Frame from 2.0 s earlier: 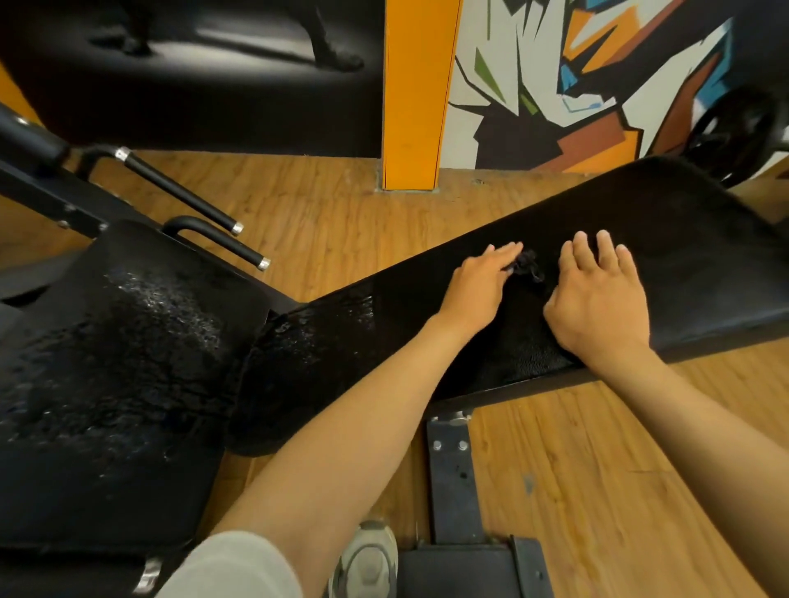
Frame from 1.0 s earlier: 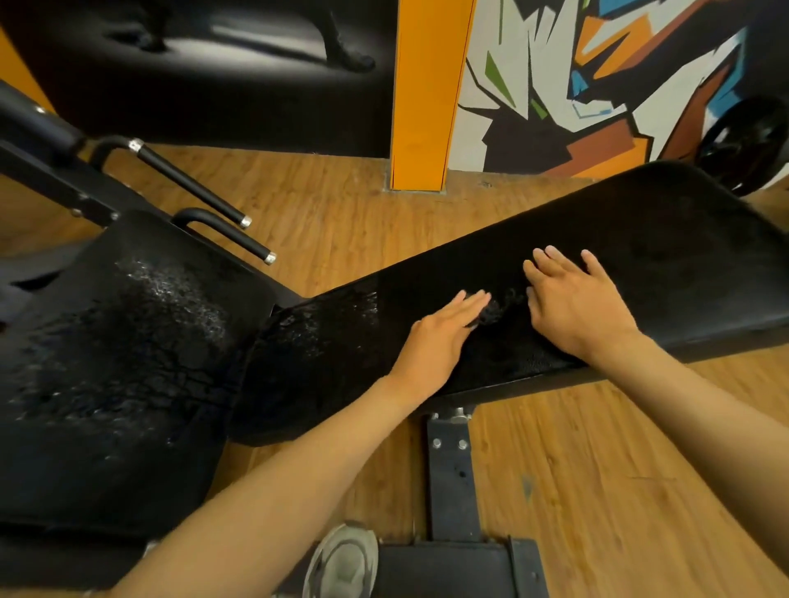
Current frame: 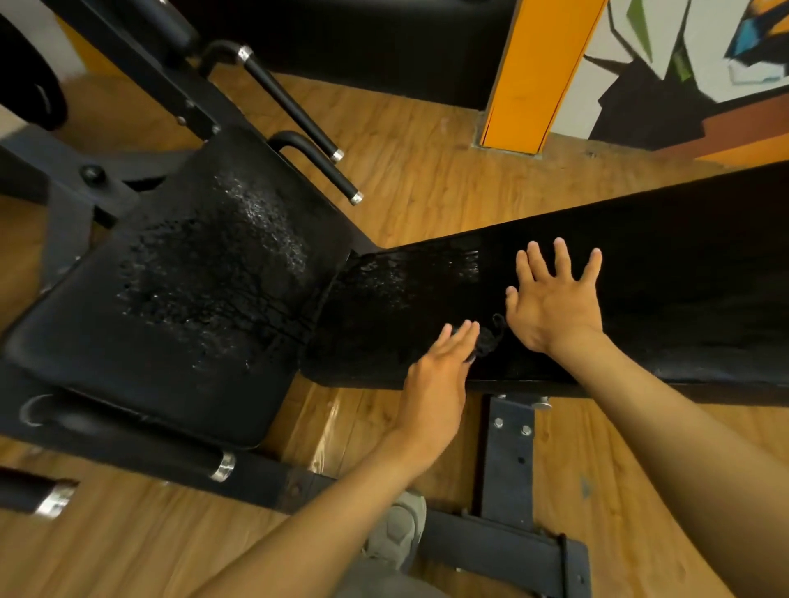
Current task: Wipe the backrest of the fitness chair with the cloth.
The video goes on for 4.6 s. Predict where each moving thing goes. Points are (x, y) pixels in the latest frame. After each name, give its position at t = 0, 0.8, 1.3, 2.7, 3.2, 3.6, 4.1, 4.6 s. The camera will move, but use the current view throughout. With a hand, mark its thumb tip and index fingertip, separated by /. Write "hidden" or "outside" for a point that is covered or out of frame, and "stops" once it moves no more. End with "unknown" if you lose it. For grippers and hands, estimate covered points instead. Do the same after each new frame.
pink and black cleaning cloth: (483, 340) (488, 228) (486, 230) (454, 354) (461, 361) (440, 327) (452, 276) (449, 275)
left hand: (463, 356)/(472, 317) (475, 232)/(483, 214) (471, 234)/(480, 213) (427, 369)/(440, 335) (439, 373)/(451, 339) (421, 336)/(430, 305) (431, 287)/(445, 257) (431, 287)/(445, 256)
right hand: (512, 285)/(527, 247) (511, 286)/(528, 250) (511, 285)/(527, 249) (513, 322)/(527, 286) (519, 325)/(525, 289) (491, 304)/(503, 267) (480, 289)/(498, 261) (478, 287)/(497, 259)

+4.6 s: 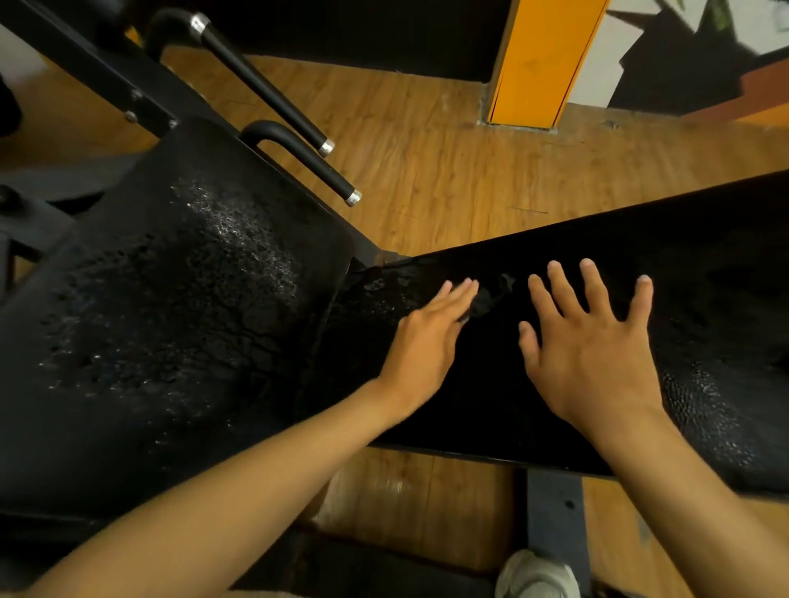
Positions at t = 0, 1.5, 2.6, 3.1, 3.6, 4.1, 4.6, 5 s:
pink and black cleaning cloth: (481, 301) (467, 272) (476, 424) (411, 399) (354, 388) (352, 391) (426, 254) (408, 352)
left hand: (458, 316)/(474, 276) (442, 287)/(459, 250) (443, 444)/(456, 393) (385, 421)/(390, 376) (338, 409)/(337, 375) (335, 412)/(334, 375) (408, 262)/(412, 241) (386, 368)/(394, 330)
right hand: (528, 323)/(546, 279) (526, 322)/(545, 280) (515, 330)/(531, 282) (478, 370)/(505, 310) (479, 369)/(507, 315) (473, 376)/(504, 316) (476, 366)/(506, 311) (474, 365)/(508, 313)

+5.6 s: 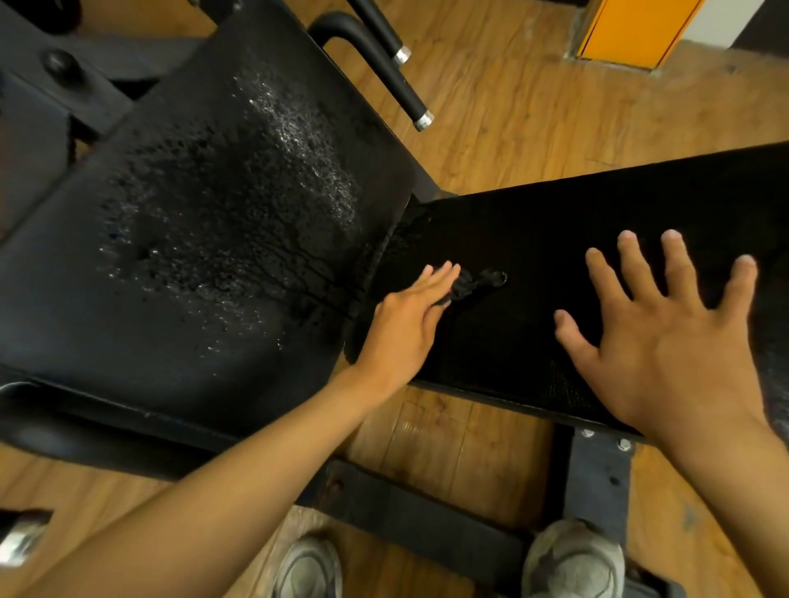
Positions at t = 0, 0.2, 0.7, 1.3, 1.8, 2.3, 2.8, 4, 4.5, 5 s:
pink and black cleaning cloth: (461, 286) (458, 219) (438, 297) (422, 269) (420, 220) (392, 328) (428, 322) (567, 315) outside outside
left hand: (440, 300)/(456, 261) (441, 231)/(452, 205) (414, 314)/(430, 277) (396, 286)/(413, 252) (396, 235)/(410, 209) (367, 349)/(382, 306) (398, 346)/(418, 300) (534, 332)/(555, 282) outside (739, 266)/(773, 213)
right hand: (565, 310)/(610, 259) (565, 310)/(610, 259) (563, 310)/(607, 260) (565, 312)/(609, 264) (562, 310)/(607, 260) (566, 303)/(607, 255) (564, 307)/(608, 254) (673, 300)/(689, 239) outside outside

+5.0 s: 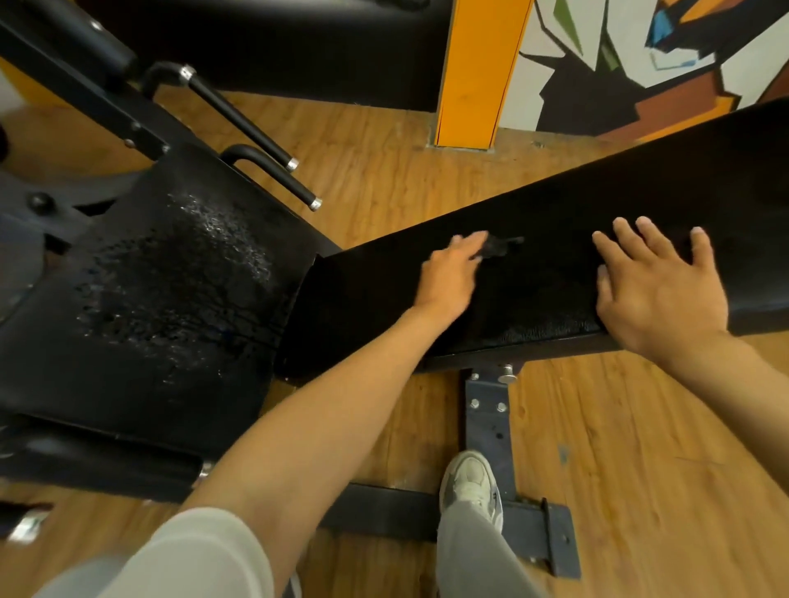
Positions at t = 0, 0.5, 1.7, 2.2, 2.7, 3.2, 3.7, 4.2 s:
pink and black cleaning cloth: (492, 248) (459, 254) (788, 254) (731, 251) outside outside outside outside
left hand: (470, 260)/(479, 232) (446, 272)/(450, 244) (740, 258)/(768, 206) (724, 286)/(665, 210) (740, 297)/(669, 216) (737, 295)/(668, 217) (740, 293)/(669, 216) (738, 292)/(675, 216)
right hand: (601, 268)/(606, 236) (641, 261)/(638, 226) outside (716, 241)/(735, 188) outside outside outside outside

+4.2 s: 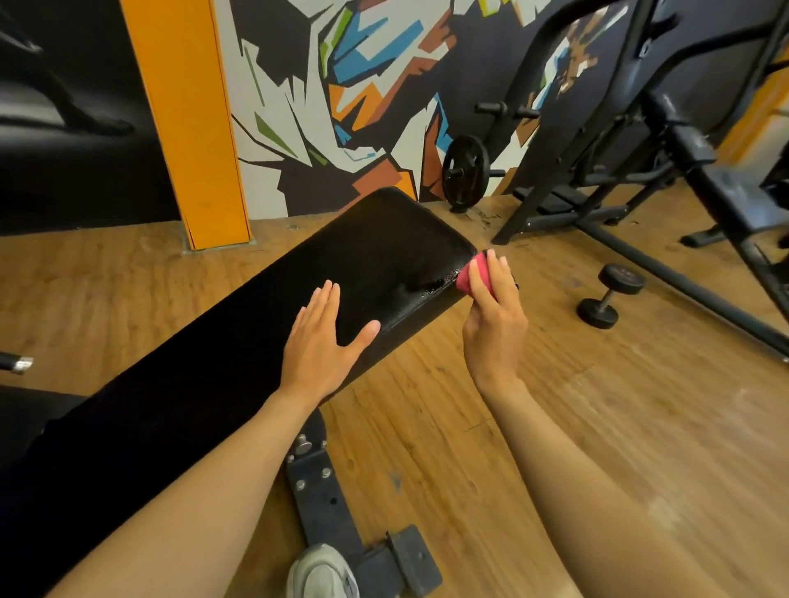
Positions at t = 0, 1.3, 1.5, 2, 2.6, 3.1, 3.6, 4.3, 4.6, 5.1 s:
pink and black cleaning cloth: (475, 274) (419, 314) (461, 284) (450, 300) (467, 284) (466, 274) (473, 272) (346, 367) (407, 317) (429, 288)
left hand: (374, 320)/(334, 280) (364, 318)/(364, 289) (363, 319)/(363, 289) (362, 317)/(362, 288) (363, 318)/(362, 288) (364, 319)/(362, 289) (362, 319)/(362, 289) (311, 349)/(303, 312) (291, 353)/(291, 321) (288, 354)/(290, 323)
right hand: (477, 303)/(479, 260) (410, 334)/(427, 301) (449, 298)/(474, 270) (434, 311)/(463, 285) (456, 295)/(483, 271) (464, 291)/(485, 261) (464, 284)/(489, 259) (342, 386)/(346, 359) (397, 335)/(404, 311) (433, 305)/(422, 275)

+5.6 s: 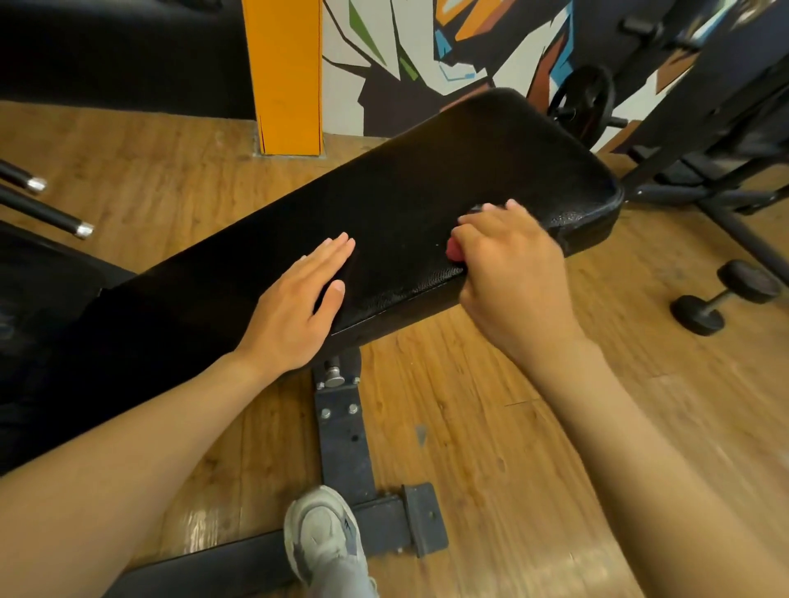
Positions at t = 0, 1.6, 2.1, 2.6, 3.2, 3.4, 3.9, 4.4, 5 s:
pink and black cleaning cloth: (461, 245) (371, 324) (380, 320) (378, 314) (392, 314) (395, 316) (381, 320) (310, 342) (303, 332)
left hand: (338, 279)/(348, 240) (332, 279)/(344, 242) (331, 278)/(342, 242) (331, 278)/(342, 242) (333, 277)/(343, 239) (295, 304)/(299, 262) (225, 329)/(221, 292) stops
right hand: (481, 259)/(460, 250) (372, 341)/(368, 312) (377, 336)/(390, 307) (378, 328)/(392, 300) (427, 329)/(387, 313) (440, 325)/(394, 314) (441, 308)/(371, 327) (377, 344)/(311, 358) (339, 340)/(291, 322)

